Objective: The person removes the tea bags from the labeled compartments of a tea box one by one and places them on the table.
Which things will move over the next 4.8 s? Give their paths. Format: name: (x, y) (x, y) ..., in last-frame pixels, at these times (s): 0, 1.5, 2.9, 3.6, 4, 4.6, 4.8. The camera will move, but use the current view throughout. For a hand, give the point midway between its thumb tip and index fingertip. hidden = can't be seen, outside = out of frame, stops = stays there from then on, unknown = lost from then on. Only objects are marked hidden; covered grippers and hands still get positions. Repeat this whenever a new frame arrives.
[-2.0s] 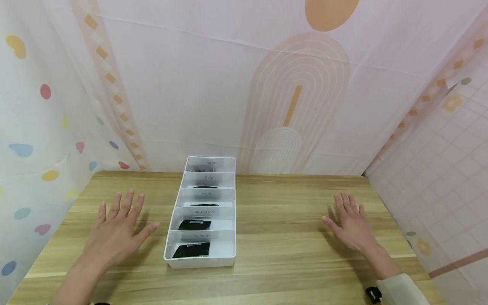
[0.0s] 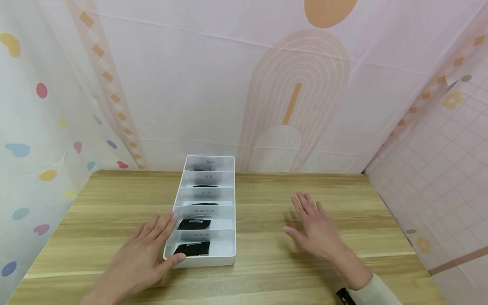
right hand: (277, 211) (224, 231) (187, 255) (188, 257) (187, 258) (191, 243) (195, 236)

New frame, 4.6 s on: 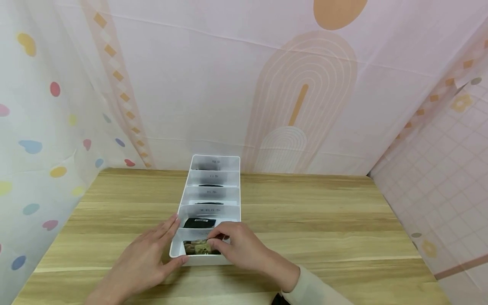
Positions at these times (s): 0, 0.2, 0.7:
black tea bag with yellow label: (201, 248) (205, 243) (217, 225)
right hand: (197, 241) (201, 234) (214, 216)

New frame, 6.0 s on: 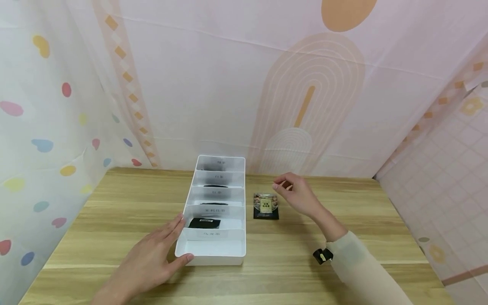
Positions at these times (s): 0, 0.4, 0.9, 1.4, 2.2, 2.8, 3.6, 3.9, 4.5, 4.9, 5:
black tea bag with teal label: (204, 224) (204, 224) (204, 224) (204, 224) (204, 224) (204, 224) (204, 224) (206, 225) (207, 224) (214, 214) (215, 212)
right hand: (261, 185) (256, 188) (241, 197) (222, 209) (200, 223) (195, 231) (199, 230) (200, 230) (204, 221) (211, 208) (213, 206)

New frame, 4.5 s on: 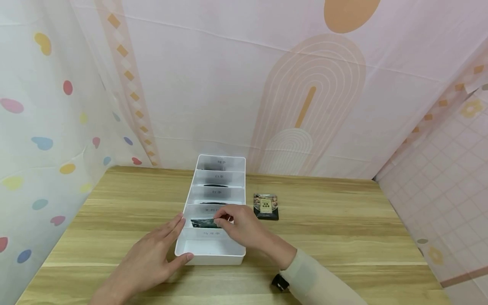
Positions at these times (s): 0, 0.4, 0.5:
black tea bag with teal label: (207, 224) (214, 214) (216, 212)
right hand: (204, 221) (212, 208) (214, 206)

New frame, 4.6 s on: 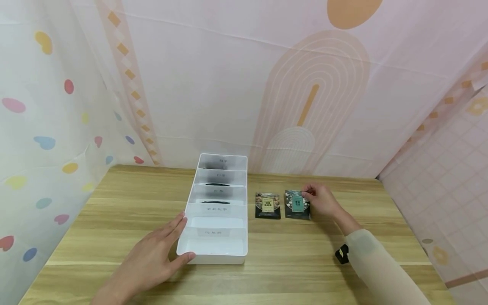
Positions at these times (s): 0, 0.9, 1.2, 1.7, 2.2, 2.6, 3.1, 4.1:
right hand: (291, 194) (290, 195) (290, 195) (294, 193) (296, 189) (293, 189) (279, 188) (240, 189)

